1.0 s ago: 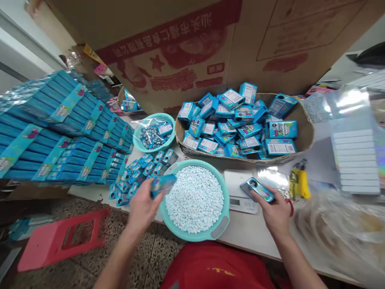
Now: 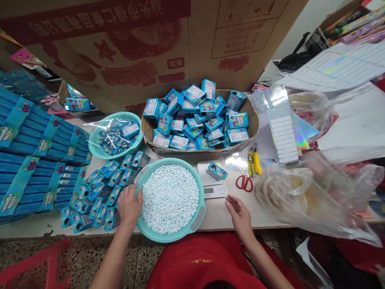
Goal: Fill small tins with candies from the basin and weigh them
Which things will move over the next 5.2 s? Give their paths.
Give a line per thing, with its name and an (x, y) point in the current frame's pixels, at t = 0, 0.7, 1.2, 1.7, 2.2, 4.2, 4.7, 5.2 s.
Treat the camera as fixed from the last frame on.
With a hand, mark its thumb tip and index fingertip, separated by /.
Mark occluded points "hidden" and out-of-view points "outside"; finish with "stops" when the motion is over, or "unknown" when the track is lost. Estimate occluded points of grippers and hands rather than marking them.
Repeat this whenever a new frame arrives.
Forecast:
handful of white candies: hidden hidden (178, 191) (164, 189) (167, 190) hidden (170, 188) (166, 198)
left hand: (140, 189)/(138, 184) (140, 184)/(138, 175) (191, 186)/(188, 184) (167, 174)/(167, 181) (168, 178)/(169, 182) unknown
right hand: (226, 201)/(227, 197) (202, 212)/(203, 214) (227, 203)/(228, 203) (230, 197)/(231, 197) (227, 197)/(228, 196) (223, 206)/(225, 206) (220, 204)/(223, 206) (220, 208)/(221, 207)

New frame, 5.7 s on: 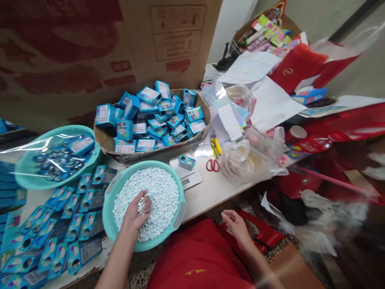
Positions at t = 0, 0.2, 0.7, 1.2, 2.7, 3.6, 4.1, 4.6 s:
small blue candy tin: (186, 162) (186, 162) (186, 162) (186, 162) (186, 162) (191, 167) (179, 180) (160, 201)
handful of white candies: (142, 206) (149, 197) (142, 208) (143, 214) (144, 220) (148, 219) (145, 225) (146, 229)
left hand: (146, 193)/(146, 192) (149, 189)/(151, 187) (140, 197)/(141, 199) (139, 202)/(142, 204) (138, 206)/(140, 207) (138, 208)/(144, 212) (133, 215)/(141, 219) (131, 219)/(138, 223)
right hand: (222, 212)/(222, 212) (229, 211)/(229, 212) (224, 200)/(224, 199) (212, 195)/(214, 195) (206, 175)/(207, 172) (190, 170)/(191, 163) unknown

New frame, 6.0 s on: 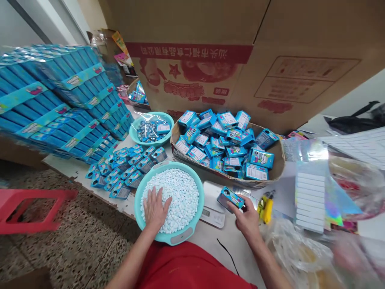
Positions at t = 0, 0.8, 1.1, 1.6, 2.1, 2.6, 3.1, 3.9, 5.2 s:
small blue candy tin: (231, 200) (218, 193) (218, 193) (234, 208) (237, 226) (232, 204) (221, 193) (221, 193) (239, 215)
left hand: (169, 197)/(163, 188) (176, 185)/(175, 185) (171, 186)/(169, 185) (182, 194)/(176, 185) (211, 190)/(216, 192) (200, 182)/(204, 183) (151, 207)/(143, 199) (140, 206)/(132, 198) (180, 195)/(177, 194)
right hand: (229, 201)/(234, 195) (235, 163)/(238, 157) (228, 182)/(231, 175) (232, 209)/(236, 201) (237, 228)/(238, 218) (231, 205)/(235, 198) (234, 210)/(236, 209) (220, 225)/(221, 225) (237, 216)/(242, 211)

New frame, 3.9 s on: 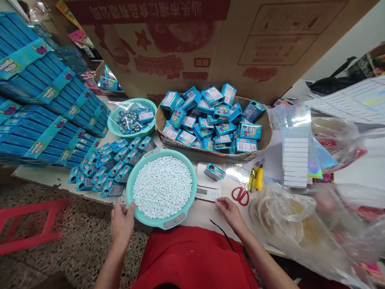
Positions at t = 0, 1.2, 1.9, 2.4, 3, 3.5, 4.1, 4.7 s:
small blue candy tin: (214, 173) (232, 188) (221, 177) (214, 174) stops
left hand: (134, 201)/(123, 195) (174, 182)/(171, 182) (174, 181)/(171, 182) (174, 181)/(171, 182) (175, 182)/(172, 183) (164, 171)/(162, 179) (159, 165)/(158, 167) (159, 164)/(159, 169)
right hand: (216, 201)/(217, 201) (230, 190)/(234, 185) (217, 179)/(221, 173) (211, 176)/(215, 170) (225, 186)/(227, 182) stops

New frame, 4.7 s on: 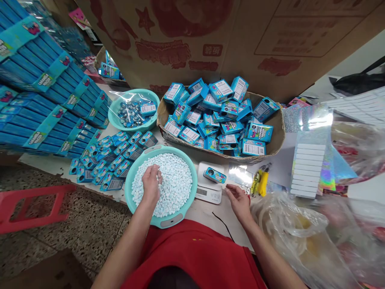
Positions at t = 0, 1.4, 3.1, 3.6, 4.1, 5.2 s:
small blue candy tin: (215, 176) (189, 185) (213, 173) stops
small blue candy tin: hidden hidden (235, 139) (197, 163) (165, 184) (164, 180)
handful of white candies: (158, 178) (175, 176) (154, 177) (151, 178) (144, 178) (147, 178)
left hand: (158, 164)/(159, 168) (171, 156)/(174, 171) (149, 168)/(152, 169) (148, 168)/(150, 169) (137, 162)/(145, 167) (139, 159)/(147, 168)
right hand: (225, 188)/(226, 186) (186, 188)/(188, 179) (229, 135)/(240, 133) (201, 165)/(206, 152) (166, 189)/(163, 176) (162, 184)/(163, 175)

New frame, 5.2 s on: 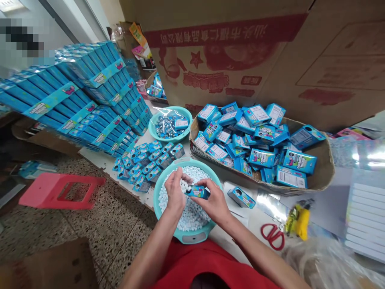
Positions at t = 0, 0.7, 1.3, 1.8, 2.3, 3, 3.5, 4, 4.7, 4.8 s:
small blue candy tin: (197, 192) (192, 191) (211, 188) (218, 194) (200, 197) (195, 191) (200, 195) stops
left hand: (180, 168)/(185, 177) (189, 168)/(187, 172) (189, 166)/(187, 168) (197, 185)/(195, 187) (185, 175)/(184, 177) (188, 171)/(184, 172) (194, 170)/(190, 172) (188, 170)/(187, 178) (192, 180)/(190, 181) (198, 190)/(194, 187)
right hand: (194, 195)/(197, 186) (188, 196)/(192, 183) (205, 194)/(212, 182) (214, 196)/(218, 189) (199, 200)/(199, 191) (194, 199)/(196, 188) (196, 198)/(199, 188) (198, 200)/(201, 192) stops

